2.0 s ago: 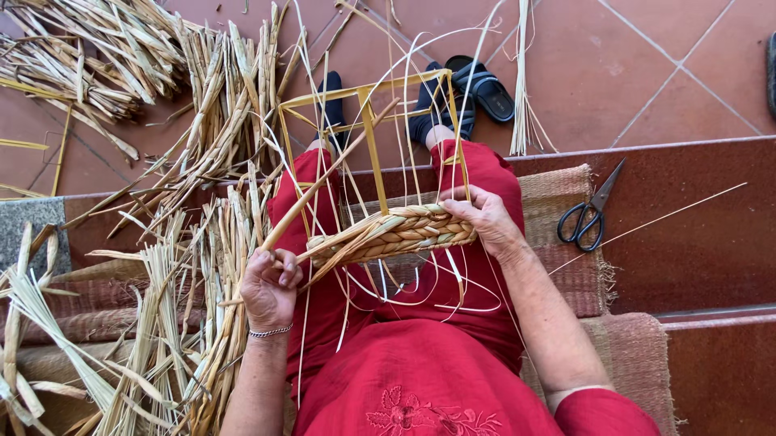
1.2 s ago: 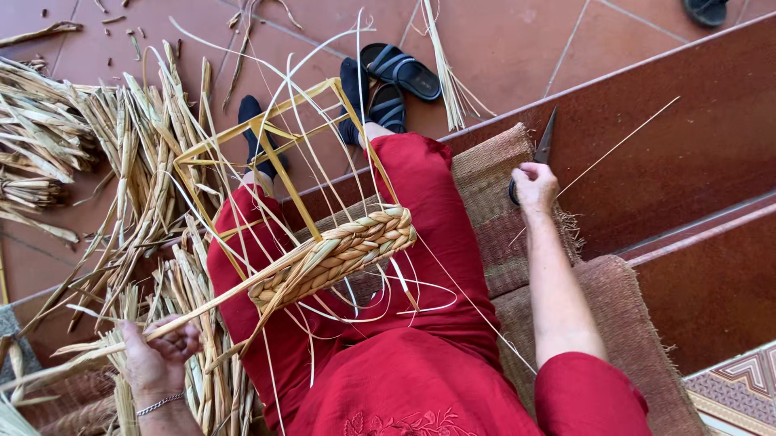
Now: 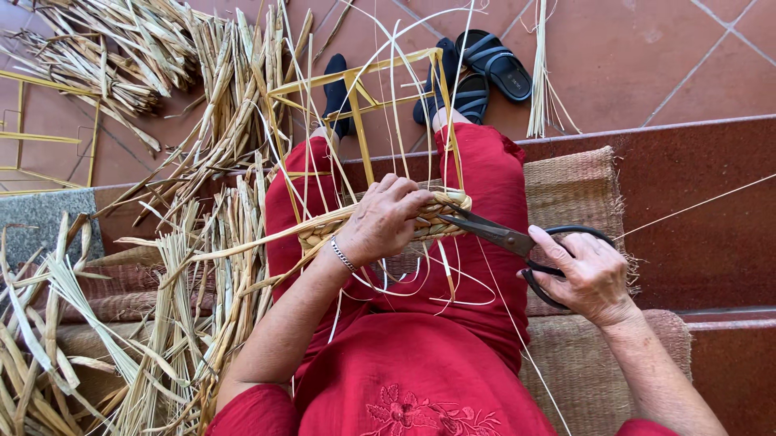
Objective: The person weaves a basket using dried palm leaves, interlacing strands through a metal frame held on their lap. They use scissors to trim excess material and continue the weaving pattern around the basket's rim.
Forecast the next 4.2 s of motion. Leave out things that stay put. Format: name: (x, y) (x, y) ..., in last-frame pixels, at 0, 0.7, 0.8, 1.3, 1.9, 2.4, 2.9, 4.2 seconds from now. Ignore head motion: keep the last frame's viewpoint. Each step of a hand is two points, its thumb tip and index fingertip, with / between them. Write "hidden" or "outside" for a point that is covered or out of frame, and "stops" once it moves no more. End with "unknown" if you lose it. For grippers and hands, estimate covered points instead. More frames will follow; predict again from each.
partly woven basket on yellow metal frame: (366, 163) (368, 162) (367, 160) (366, 161) (367, 162) (373, 160) (367, 159) (381, 150)
black scissors: (524, 245) (516, 242) (525, 236) (513, 242) (495, 241) (558, 212) (514, 196) (514, 196)
left hand: (414, 214)/(427, 197) (414, 187)/(412, 191) (398, 188)/(400, 187) (413, 210)/(411, 209) (396, 191)/(393, 192) (309, 210)/(302, 202) (347, 228)/(338, 232) (371, 183)/(364, 184)
right hand: (529, 269)/(532, 227) (528, 264)/(524, 225) (531, 259)/(534, 220) (524, 265)/(519, 226) (505, 260)/(501, 222) (541, 217)/(563, 195) (423, 191)/(419, 183) (373, 191)/(366, 183)

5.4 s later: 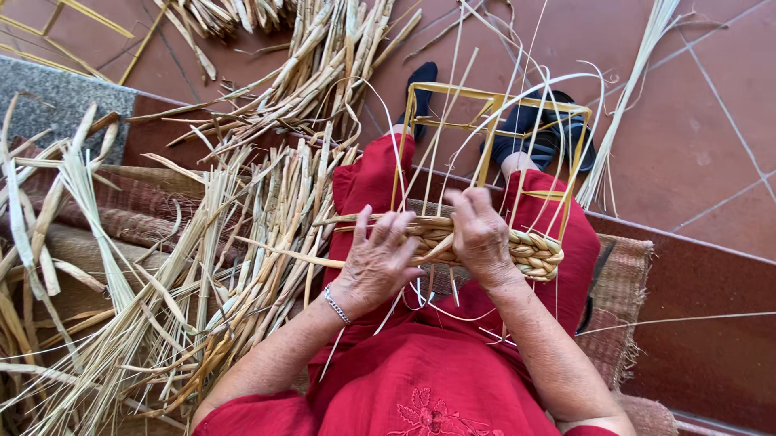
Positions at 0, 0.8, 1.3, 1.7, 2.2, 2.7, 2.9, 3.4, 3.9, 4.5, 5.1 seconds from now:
partly woven basket on yellow metal frame: (483, 191) (484, 192) (487, 196) (490, 194) (491, 196) (492, 189) (495, 192) (501, 191) (501, 191) (510, 186) (515, 186)
left hand: (413, 264)/(404, 249) (440, 189)/(432, 195) (389, 219)/(382, 188) (422, 274)/(405, 246) (393, 217)/(389, 210) (447, 193)/(433, 190) (398, 195)/(408, 204) (406, 221)/(408, 204) (390, 221)/(380, 210) (424, 200)/(422, 189) (404, 210)/(412, 211)
right hand: (457, 208)/(452, 189) (455, 222)/(449, 215) (443, 226)/(442, 226) (447, 219)/(462, 192) (438, 237)/(436, 224) (446, 220)/(443, 213) (441, 218)/(438, 206) (440, 218)/(443, 216) (439, 210)/(449, 200) (445, 211)/(442, 206) (441, 205)/(438, 204)

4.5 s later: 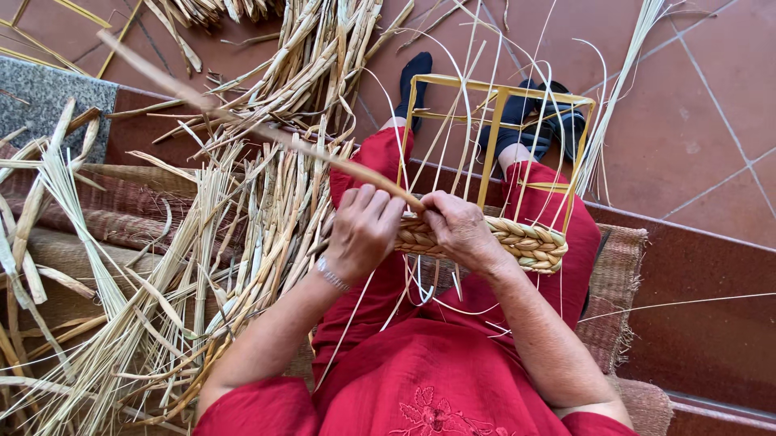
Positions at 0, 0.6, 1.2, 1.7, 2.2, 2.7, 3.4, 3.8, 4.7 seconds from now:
left hand: (402, 200)/(399, 189) (380, 211)/(389, 212) (382, 218)/(374, 213) (372, 224)/(370, 214) (420, 190)/(416, 184) (369, 207)/(362, 217) (407, 179)/(411, 157) (395, 178)/(397, 177) (423, 202)/(416, 171)
right hand: (423, 211)/(421, 205) (419, 205)/(416, 203) (423, 208)/(437, 184) (400, 241)/(402, 225) (424, 213)/(430, 201) (424, 201)/(427, 196) (409, 204)/(407, 198) (448, 203)/(441, 192) (408, 211)/(409, 188)

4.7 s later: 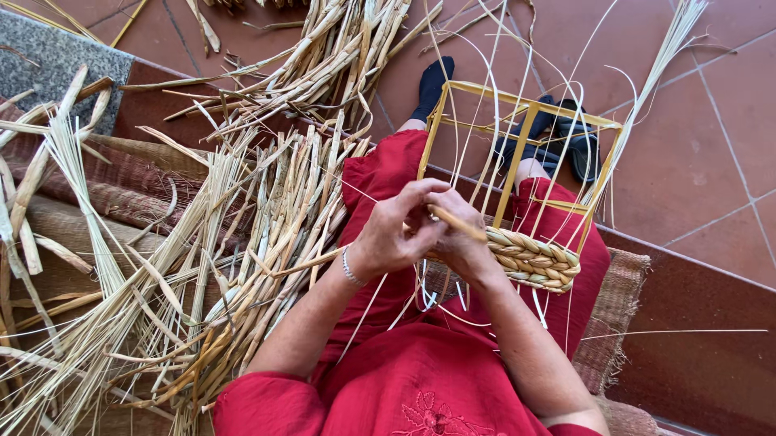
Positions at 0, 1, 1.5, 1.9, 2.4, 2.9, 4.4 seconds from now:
left hand: (437, 213)/(433, 181) (416, 225)/(409, 222) (403, 201)/(389, 190) (421, 219)/(432, 194) (420, 204)/(413, 184) (412, 207)/(408, 193) (416, 195)/(413, 178)
right hand: (417, 221)/(420, 197) (430, 229)/(436, 218) (431, 226)/(434, 215) (443, 194)/(440, 176) (446, 201)/(451, 177) (476, 215)/(476, 214) (430, 217)/(436, 209)

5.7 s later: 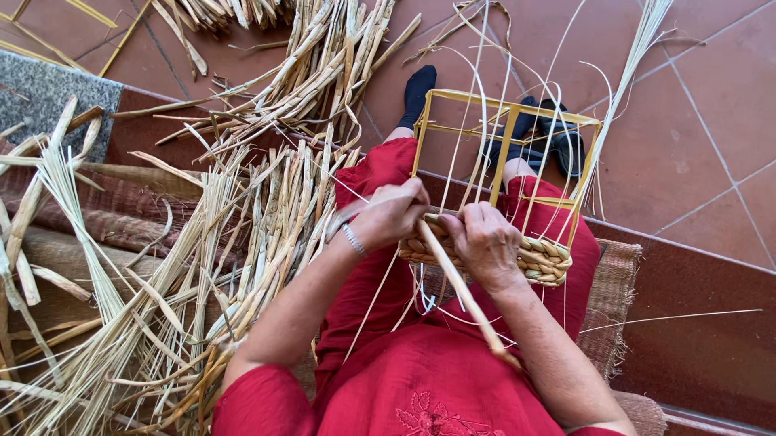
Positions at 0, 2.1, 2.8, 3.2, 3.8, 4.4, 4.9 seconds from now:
left hand: (424, 208)/(420, 202) (429, 201)/(426, 185) (417, 224)/(412, 219) (423, 201)/(430, 181) (429, 205)/(422, 190) (428, 231)/(426, 223) (439, 212)/(445, 203)
right hand: (442, 217)/(462, 223) outside (428, 223)/(447, 225) (441, 237)/(448, 219) (444, 225)/(440, 215) (449, 221)/(473, 221) (470, 267)/(482, 241)

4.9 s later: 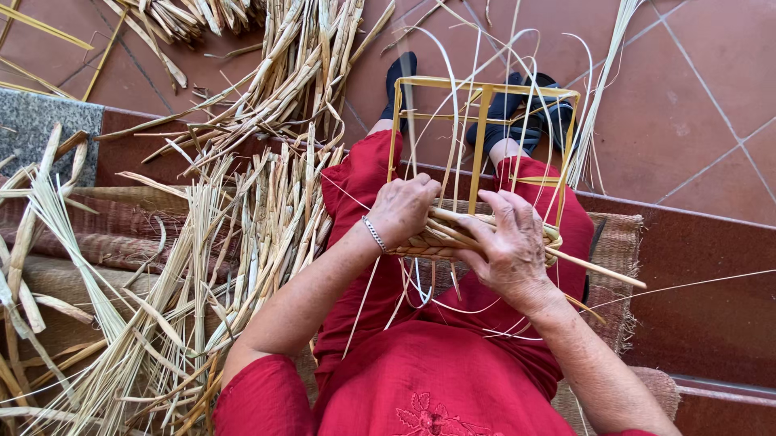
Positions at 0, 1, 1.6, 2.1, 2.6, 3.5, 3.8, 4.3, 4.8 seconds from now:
left hand: (427, 197)/(433, 187) (444, 200)/(440, 197) (432, 206)/(424, 200) (437, 194)/(440, 164) (448, 217)/(445, 204) (451, 221)/(445, 215) (450, 204)/(444, 195) (451, 205)/(464, 182) (462, 206)/(458, 197)
right hand: (459, 250)/(468, 222) (488, 201)/(492, 202) (453, 223)/(475, 217) (481, 219)/(488, 207) (481, 191)/(479, 182) (463, 213)/(490, 209) (470, 220)/(489, 225) (488, 243)/(498, 235) (515, 180)/(516, 176)

